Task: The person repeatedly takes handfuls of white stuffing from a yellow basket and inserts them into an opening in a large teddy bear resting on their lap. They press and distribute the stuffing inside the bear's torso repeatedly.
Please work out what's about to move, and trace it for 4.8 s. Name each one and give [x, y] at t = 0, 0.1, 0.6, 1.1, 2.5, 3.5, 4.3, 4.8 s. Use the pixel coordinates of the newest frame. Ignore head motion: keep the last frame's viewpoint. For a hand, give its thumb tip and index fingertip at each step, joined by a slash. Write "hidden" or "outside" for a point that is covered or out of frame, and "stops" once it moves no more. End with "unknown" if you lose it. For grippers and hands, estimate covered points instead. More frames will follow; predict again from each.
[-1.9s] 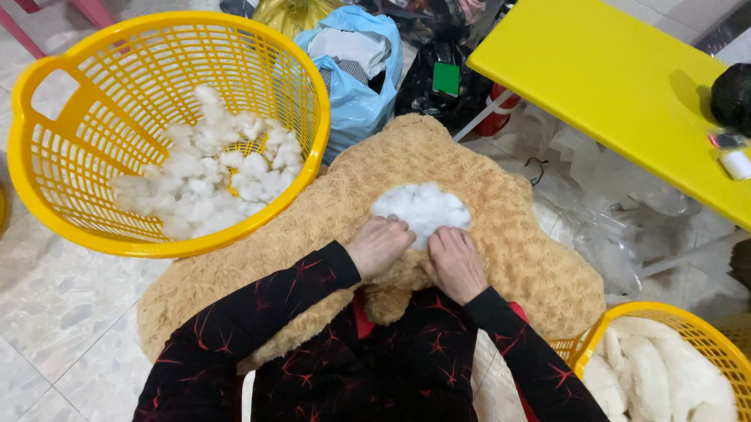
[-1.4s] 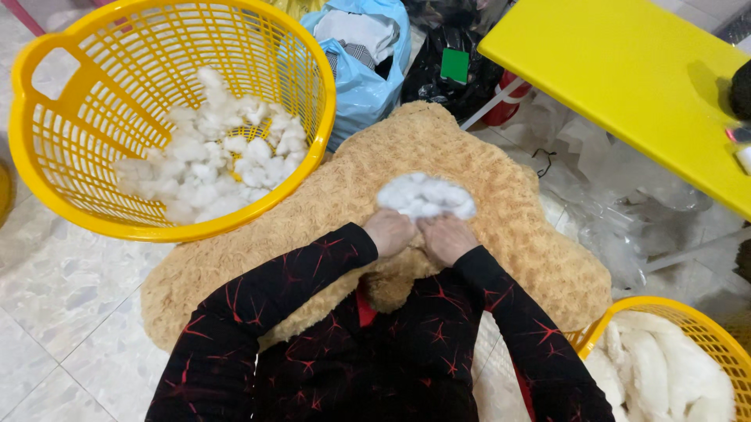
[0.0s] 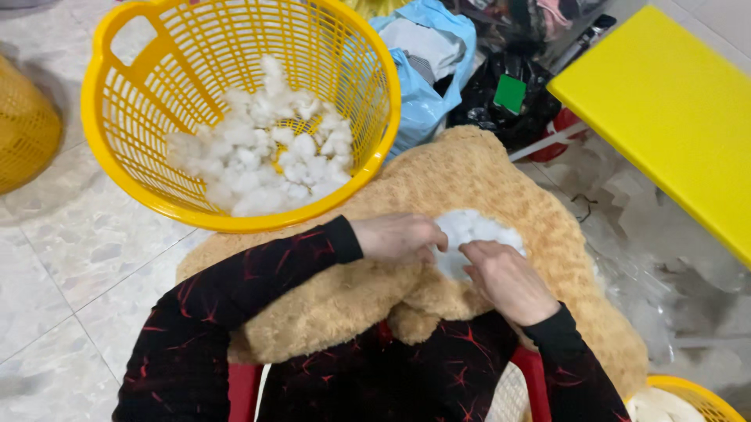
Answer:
yellow plastic basket of stuffing: [244, 108] [244, 108] [249, 84] [241, 83] [246, 100] [236, 93] stops
handful of white stuffing: hidden hidden hidden [329, 129] [338, 122] [485, 237] [487, 220] [497, 223]
left hand: [427, 260]/[439, 250] [401, 214]/[407, 207] [315, 152]/[316, 150] [334, 146]/[336, 147] [324, 133]/[334, 124] [474, 269]/[490, 225] [456, 211]/[465, 197] [454, 217]/[450, 219]
right hand: [464, 271]/[465, 255] [439, 237]/[438, 223] [335, 185]/[337, 184] [329, 182]/[331, 181] [362, 162]/[387, 118] [472, 254]/[499, 227] [513, 236]/[512, 225] [545, 240]/[544, 237]

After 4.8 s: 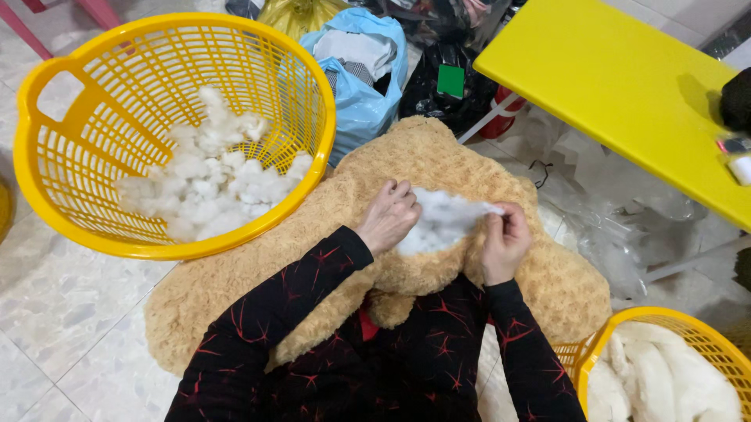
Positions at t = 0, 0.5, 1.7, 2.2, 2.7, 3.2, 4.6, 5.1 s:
handful of white stuffing: [448, 209] [431, 209] [434, 209] [424, 206] [425, 211] [435, 207] [429, 212] [439, 209]
left hand: [409, 212]/[406, 214] [398, 219]/[403, 182] [408, 203]/[411, 181] [387, 197]/[397, 184] [416, 202]/[420, 196] [411, 198]/[411, 188] [407, 223]/[406, 203] [396, 208]/[397, 206]
right hand: [493, 214]/[491, 211] [460, 232]/[453, 212] [456, 206]/[457, 208] [461, 210]/[461, 202] [441, 210]/[444, 209] [472, 208]/[471, 206] [424, 217]/[427, 211] [478, 203]/[478, 202]

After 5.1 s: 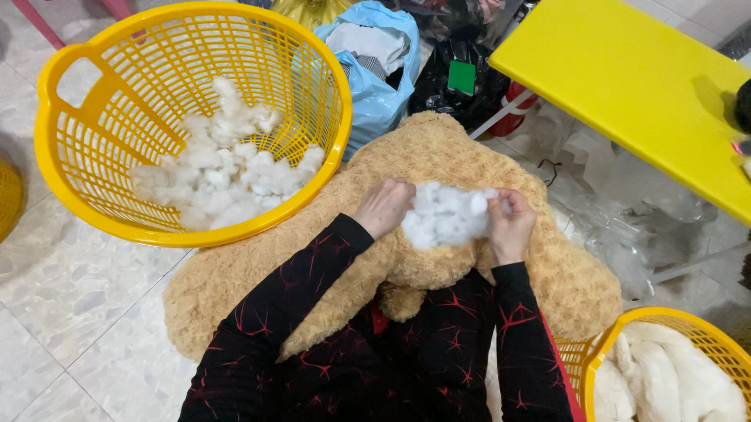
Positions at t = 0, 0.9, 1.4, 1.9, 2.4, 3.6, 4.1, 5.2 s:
yellow plastic basket of stuffing: [195, 124] [195, 124] [195, 124] [195, 124] [195, 124] [189, 101] [191, 104] [192, 116]
handful of white stuffing: hidden hidden hidden hidden hidden [261, 116] [276, 130] [424, 178]
left hand: [408, 201]/[409, 199] [422, 204]/[429, 199] [437, 223]/[435, 218] [407, 179]/[409, 175] [429, 235]/[428, 208] [265, 150]/[271, 141] [279, 139]/[277, 129] [426, 194]/[419, 167]
right hand: [491, 198]/[491, 197] [487, 212]/[504, 194] [439, 236]/[452, 213] [475, 223]/[477, 216] [435, 239]/[442, 213] [301, 203]/[302, 201] [299, 209]/[299, 203] [449, 203]/[459, 167]

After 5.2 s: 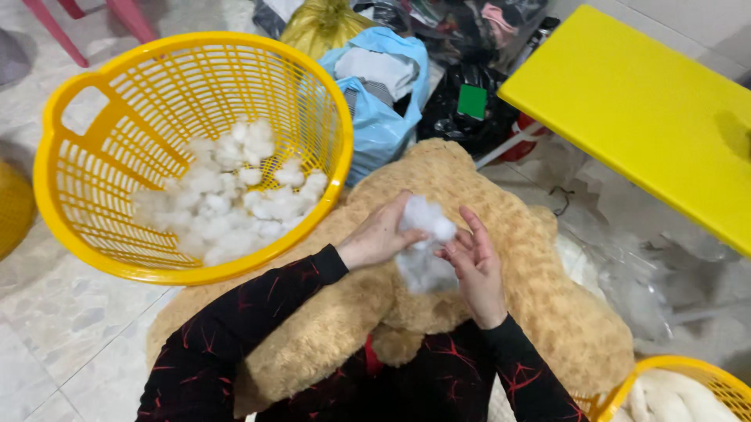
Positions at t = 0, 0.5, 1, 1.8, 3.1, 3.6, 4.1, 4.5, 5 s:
yellow plastic basket of stuffing: [195, 158] [195, 158] [195, 158] [195, 158] [195, 158] [203, 144] [197, 138] [206, 151] [200, 149]
handful of white stuffing: [426, 219] [447, 240] [453, 241] [460, 241] [423, 241] hidden hidden hidden hidden
handful of white stuffing: [290, 173] [290, 173] [290, 173] [290, 173] [290, 173] [290, 173] [302, 179] [283, 136] [450, 224]
left hand: [427, 236]/[421, 207] [440, 235]/[442, 212] [431, 231]/[434, 226] [416, 228]/[429, 223] [400, 279]/[410, 237] [278, 192]/[282, 182] [297, 173]/[299, 172] [283, 135]/[281, 136] [442, 228]/[444, 216]
right hand: [450, 245]/[462, 208] [459, 250]/[464, 227] [469, 255]/[464, 244] [496, 245]/[493, 234] [420, 248]/[419, 219] [302, 223]/[300, 216] [303, 222]/[303, 217] [309, 220]/[307, 206] [443, 231]/[456, 208]

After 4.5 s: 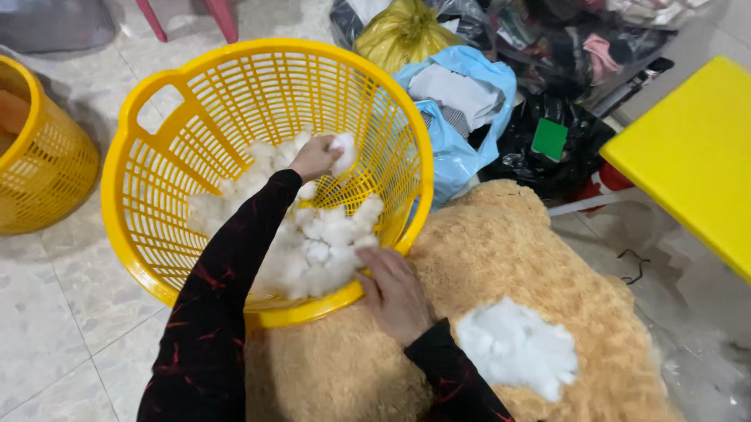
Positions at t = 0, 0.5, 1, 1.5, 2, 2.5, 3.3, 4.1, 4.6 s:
large tan teddy bear: [493, 331] [493, 331] [493, 331] [493, 331] [493, 331] [493, 331] [493, 331] [488, 326] [483, 310]
handful of white stuffing: [343, 152] [531, 318] [542, 318] [550, 345] [572, 320] [541, 311] [539, 337] [526, 329] [515, 308]
left hand: [343, 151]/[340, 151] [521, 320]/[524, 304] [509, 277]/[504, 274] [542, 377]/[565, 344] [503, 282]/[498, 274] [503, 291]/[508, 287] [523, 333]/[545, 325] [499, 350]/[529, 322] [487, 327]/[490, 286]
right hand: [364, 274]/[364, 257] [522, 325]/[544, 304] [587, 340]/[590, 334] [553, 342]/[561, 318] [623, 348]/[622, 332] [583, 345]/[583, 331] [567, 348]/[566, 344] [547, 366]/[559, 332] [506, 336]/[512, 303]

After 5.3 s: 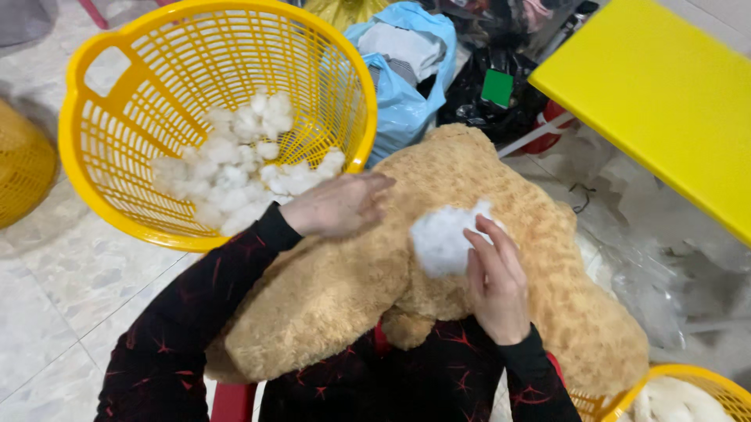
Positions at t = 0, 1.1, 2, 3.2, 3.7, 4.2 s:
yellow plastic basket of stuffing: [218, 124] [227, 104] [221, 110] stops
handful of white stuffing: [276, 113] [288, 122] [374, 163] [500, 223] [490, 215] [488, 209]
left hand: [380, 216]/[392, 177] [297, 149]/[295, 135] [367, 180]/[364, 170] [486, 249]/[492, 199] [458, 200]/[468, 189] [446, 176]/[448, 153]
right hand: [471, 252]/[466, 230] [316, 209]/[310, 197] [388, 184]/[418, 140] [509, 225]/[517, 217] [522, 230]/[525, 222] [530, 239]/[531, 230]

